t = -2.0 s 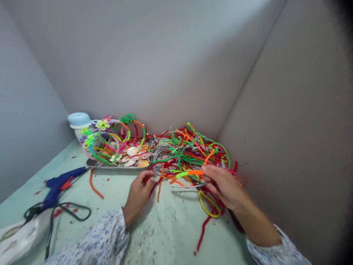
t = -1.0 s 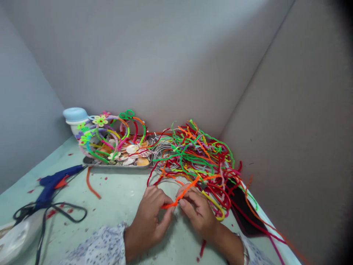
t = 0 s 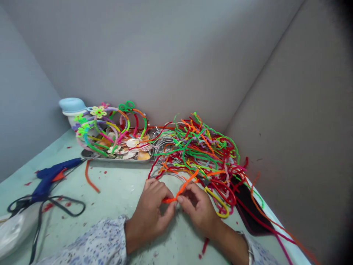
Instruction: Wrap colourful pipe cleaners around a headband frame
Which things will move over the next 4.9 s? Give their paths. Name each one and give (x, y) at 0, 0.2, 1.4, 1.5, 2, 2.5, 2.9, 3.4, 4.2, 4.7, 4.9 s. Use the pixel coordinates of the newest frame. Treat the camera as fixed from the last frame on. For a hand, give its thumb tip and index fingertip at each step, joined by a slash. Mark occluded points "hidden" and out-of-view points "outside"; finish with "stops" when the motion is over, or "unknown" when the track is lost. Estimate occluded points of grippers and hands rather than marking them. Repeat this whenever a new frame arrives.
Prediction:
orange pipe cleaner: (180, 191) (178, 188) (178, 186) (177, 186) (175, 192) (176, 194) (175, 194) (175, 194) (174, 198) stops
left hand: (173, 202)/(171, 205) (171, 200)/(171, 202) (170, 198)/(173, 200) (170, 198)/(173, 200) (170, 200)/(173, 202) (171, 200)/(173, 202) (172, 199)/(174, 202) (172, 200)/(174, 203) (172, 200)/(174, 202) (171, 199)/(176, 198) (172, 199)/(176, 199)
right hand: (179, 197)/(181, 198) (180, 200)/(181, 198) (181, 197)/(175, 193) (180, 197)/(175, 193) (181, 197)/(175, 196) (179, 198)/(176, 196) (177, 199)/(176, 197) (177, 198)/(176, 199) (179, 196)/(178, 204) (183, 193)/(180, 187) (183, 193)/(179, 193)

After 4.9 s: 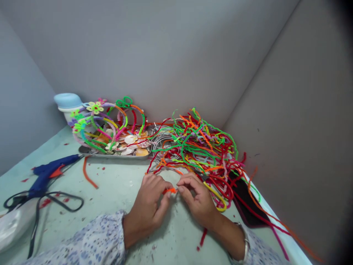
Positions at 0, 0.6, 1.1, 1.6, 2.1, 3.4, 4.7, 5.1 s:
orange pipe cleaner: (172, 191) (174, 196) (180, 211) (177, 201) (182, 207) (179, 192) (178, 186) (175, 185)
left hand: (170, 193)/(175, 193) (171, 193)/(173, 199) (171, 193)/(173, 202) (171, 198)/(173, 198) (173, 195)/(173, 197) (172, 196)/(171, 203) (170, 195)/(168, 203) (168, 193)/(166, 202)
right hand: (181, 187)/(178, 187) (180, 189)/(177, 189) (179, 191)/(176, 191) (179, 189)/(177, 190) (179, 189)/(177, 189) (177, 198)/(175, 194) (176, 198)/(177, 196) (177, 199)/(175, 193)

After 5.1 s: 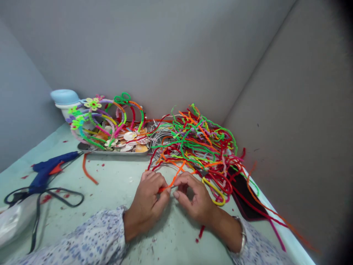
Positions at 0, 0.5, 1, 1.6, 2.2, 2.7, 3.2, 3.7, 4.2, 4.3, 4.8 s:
orange pipe cleaner: (174, 180) (175, 180) (175, 179) (175, 178) (173, 179) (174, 178) (173, 178) (172, 180) (169, 187) stops
left hand: (167, 188)/(165, 196) (169, 190)/(169, 195) (168, 190)/(169, 195) (169, 188)/(170, 190) (169, 189)/(170, 191) (169, 189)/(172, 188) (169, 190)/(177, 187) stops
right hand: (176, 194)/(174, 188) (177, 192)/(173, 190) (176, 192)/(171, 190) (178, 188)/(172, 187) (176, 187)/(172, 187) (177, 186)/(174, 184) (178, 186)/(174, 182) (177, 185)/(176, 178) stops

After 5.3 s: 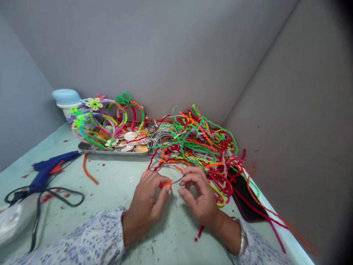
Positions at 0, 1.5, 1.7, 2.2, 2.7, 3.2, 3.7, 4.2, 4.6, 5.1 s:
orange pipe cleaner: (167, 185) (169, 195) (165, 203) (168, 198) (170, 197) (173, 200) (172, 193) (167, 186) stops
left hand: (168, 188)/(172, 188) (167, 183)/(170, 191) (168, 184)/(170, 191) (167, 186)/(169, 193) (167, 185)/(171, 189) (169, 185)/(171, 188) (169, 186)/(170, 189) (170, 187)/(168, 192) (170, 188)/(170, 191) (169, 187)/(166, 195)
right hand: (183, 190)/(182, 182) (178, 182)/(177, 179) (178, 183)/(177, 180) (179, 182)/(178, 179) (180, 181)/(179, 179) (180, 181)/(179, 179) (178, 183)/(177, 181) stops

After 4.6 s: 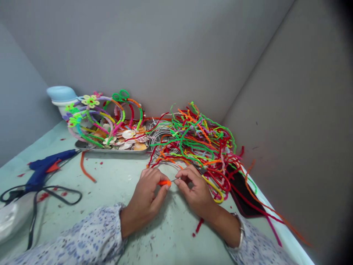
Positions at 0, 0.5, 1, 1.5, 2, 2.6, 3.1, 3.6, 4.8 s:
orange pipe cleaner: (167, 183) (165, 182) (167, 179) (168, 175) (168, 175) (168, 175) (171, 171) (170, 173) (167, 180)
left hand: (168, 185)/(169, 188) (168, 185)/(165, 192) (167, 184)/(167, 189) (165, 184)/(165, 191) (166, 183)/(165, 190) (167, 184)/(165, 192) (166, 185)/(171, 184) (168, 184)/(171, 181) (168, 184)/(172, 180)

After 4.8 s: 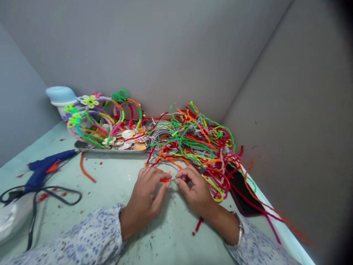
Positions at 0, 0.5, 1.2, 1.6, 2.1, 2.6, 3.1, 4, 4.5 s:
orange pipe cleaner: (166, 180) (168, 184) (167, 185) (165, 196) (165, 197) (166, 200) (168, 193) (167, 179) (167, 177)
left hand: (167, 184)/(172, 179) (167, 182)/(171, 183) (167, 182)/(170, 183) (167, 182)/(168, 187) (167, 181)/(168, 188) (167, 181)/(168, 189) (168, 185)/(170, 187) (169, 184)/(168, 189) (169, 184)/(167, 189)

